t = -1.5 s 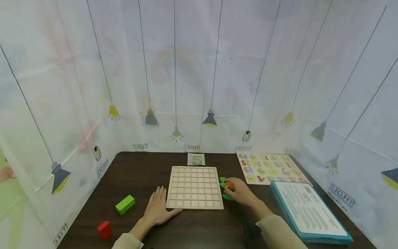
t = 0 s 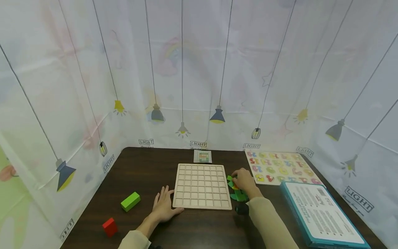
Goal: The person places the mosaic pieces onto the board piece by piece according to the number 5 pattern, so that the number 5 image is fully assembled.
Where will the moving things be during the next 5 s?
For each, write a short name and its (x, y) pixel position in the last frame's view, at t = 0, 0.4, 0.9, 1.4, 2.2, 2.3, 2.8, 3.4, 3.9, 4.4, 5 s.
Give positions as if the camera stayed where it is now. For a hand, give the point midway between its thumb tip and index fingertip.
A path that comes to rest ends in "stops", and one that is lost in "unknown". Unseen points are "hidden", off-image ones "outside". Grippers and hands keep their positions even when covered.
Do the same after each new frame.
light green square tile: (229, 178) (229, 178) (230, 177) (230, 177) (212, 173) stops
right hand: (238, 176) (238, 177) (236, 176) (236, 175) (219, 171) (219, 171) (219, 171) (229, 169) (248, 175) (252, 181) (253, 179)

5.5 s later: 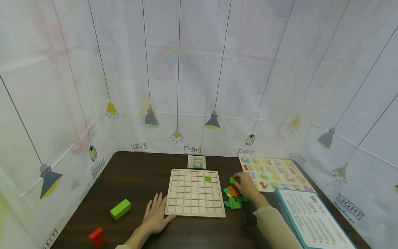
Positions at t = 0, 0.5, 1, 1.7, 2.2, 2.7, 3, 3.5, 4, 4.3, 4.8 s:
light green square tile: (232, 181) (217, 179) (204, 177) (201, 178) stops
light green square tile: (246, 199) (246, 199) (246, 199) (246, 199) (246, 199) (246, 199) (246, 199) (245, 199) (247, 200) (247, 197) (239, 188)
right hand: (239, 179) (223, 177) (211, 176) (207, 176) (216, 175) (236, 182) (244, 186) (248, 194) (251, 195) (251, 193) (244, 184)

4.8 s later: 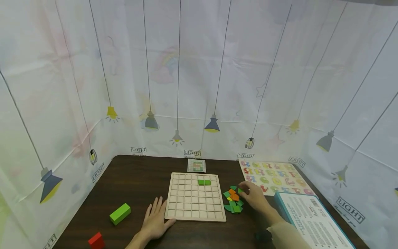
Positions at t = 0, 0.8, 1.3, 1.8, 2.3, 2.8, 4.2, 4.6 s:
light green square tile: (239, 191) (216, 184) (207, 183) (196, 182) stops
right hand: (245, 187) (221, 180) (213, 179) (202, 178) (200, 177) (200, 177) (241, 180) (236, 181)

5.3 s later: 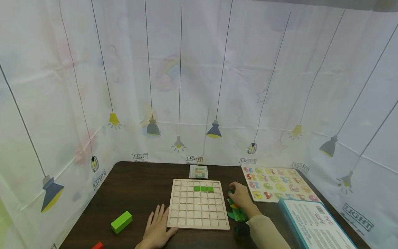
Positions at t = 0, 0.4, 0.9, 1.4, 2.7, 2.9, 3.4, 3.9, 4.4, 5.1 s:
dark green quarter-circle tile: (230, 192) (229, 193) (220, 188) (203, 186) (190, 188) stops
right hand: (235, 188) (234, 188) (226, 183) (209, 181) (198, 184) (198, 184) (207, 185) (227, 191) (240, 197) (240, 195)

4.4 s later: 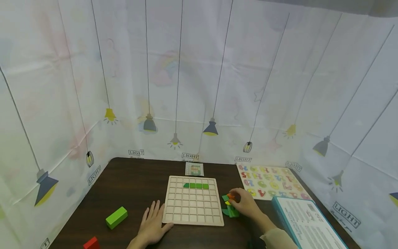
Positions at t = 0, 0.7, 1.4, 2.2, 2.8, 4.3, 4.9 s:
orange square tile: hidden (231, 197) (214, 194) (190, 189) (186, 189) stops
right hand: (235, 194) (235, 193) (218, 188) (194, 185) (191, 185) (239, 196) (238, 195)

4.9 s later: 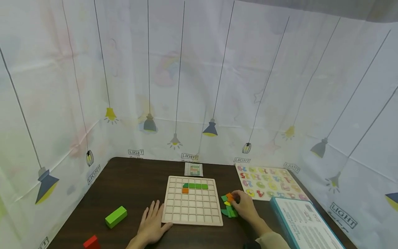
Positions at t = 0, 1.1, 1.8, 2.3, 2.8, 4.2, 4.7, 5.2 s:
orange square tile: (231, 200) (196, 195) (185, 196) stops
orange square tile: (229, 196) (229, 196) (229, 196) (229, 196) hidden (227, 194) (222, 190) (207, 194)
right hand: (237, 195) (204, 190) (193, 192) (194, 191) (219, 189) (233, 190) (229, 187) (212, 189)

